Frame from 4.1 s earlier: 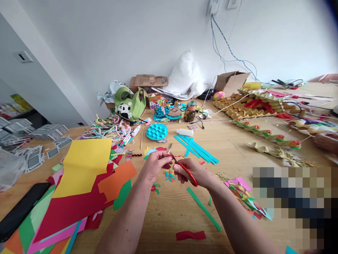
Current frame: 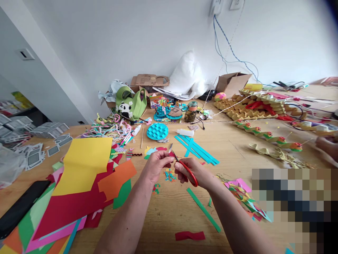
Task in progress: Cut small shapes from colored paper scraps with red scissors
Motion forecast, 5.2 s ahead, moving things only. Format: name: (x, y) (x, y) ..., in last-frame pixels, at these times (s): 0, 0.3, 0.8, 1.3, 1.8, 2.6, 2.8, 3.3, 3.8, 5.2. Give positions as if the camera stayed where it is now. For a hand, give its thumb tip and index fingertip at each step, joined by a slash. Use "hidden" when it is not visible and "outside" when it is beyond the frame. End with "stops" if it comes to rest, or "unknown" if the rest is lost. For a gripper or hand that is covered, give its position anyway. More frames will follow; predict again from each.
right hand: (173, 164)/(179, 177) (173, 166)/(179, 176) (172, 167)/(179, 177) (172, 168)/(179, 178) (171, 169)/(179, 177) (172, 170)/(180, 179) (171, 171)/(180, 179) (171, 171)/(180, 179) (170, 171)/(179, 179) (171, 165)/(177, 175)

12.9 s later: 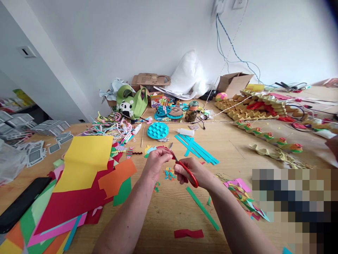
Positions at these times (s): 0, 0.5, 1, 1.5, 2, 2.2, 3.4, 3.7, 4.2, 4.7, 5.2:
left hand: (172, 156)/(173, 156) (173, 156)/(173, 157) (173, 155)/(173, 156) (172, 155)/(173, 156) (172, 153)/(173, 155) (173, 154)/(174, 156) (172, 154)/(172, 156) (173, 154)/(172, 157) (169, 149)/(171, 154) (174, 155)/(173, 157) (174, 155)/(173, 157)

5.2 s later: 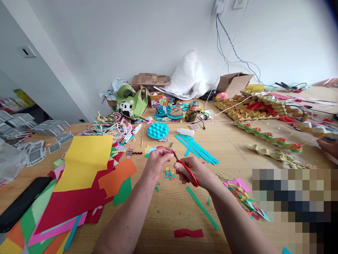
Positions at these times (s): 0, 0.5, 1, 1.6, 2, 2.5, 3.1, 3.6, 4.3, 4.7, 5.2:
red scissors: (183, 165) (183, 165) (183, 165) (183, 165) (183, 165) (183, 165) (183, 165) (183, 166) (184, 167) (185, 166) (191, 168)
left hand: (174, 155)/(173, 157) (174, 155)/(173, 155) (173, 155)/(173, 155) (170, 152)/(172, 153) (173, 155)/(173, 156) (172, 154)/(172, 155) (173, 154)/(172, 155) (172, 154)/(172, 154) (171, 154)/(171, 155) (170, 152)/(170, 153) (151, 179)/(151, 182)
right hand: (171, 167)/(179, 175) (171, 166)/(179, 175) (171, 167)/(179, 175) (171, 168)/(180, 176) (171, 168)/(180, 176) (171, 167)/(180, 176) (171, 167)/(180, 176) (171, 168)/(181, 176) (172, 169)/(182, 177) (172, 169)/(183, 176) (175, 171)/(188, 179)

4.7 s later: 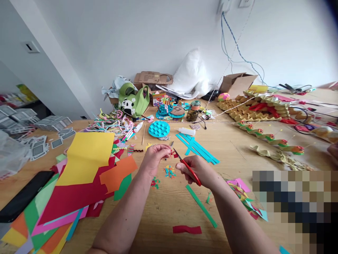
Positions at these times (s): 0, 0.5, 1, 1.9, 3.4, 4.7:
red scissors: (185, 164) (192, 166) (194, 169) (194, 167) (204, 160) (186, 166)
small red paper scrap: (174, 154) hidden hidden (166, 146) (186, 164) (172, 143)
left hand: (171, 150)/(172, 151) (151, 175)/(151, 178) (147, 177)/(149, 177) (175, 146)/(176, 144) (192, 163)/(188, 161) (172, 144)/(173, 146)
right hand: (173, 166)/(184, 174) (176, 168)/(188, 176) (178, 171)/(189, 178) (185, 170)/(186, 177) (190, 164)/(192, 163) (172, 167)/(181, 176)

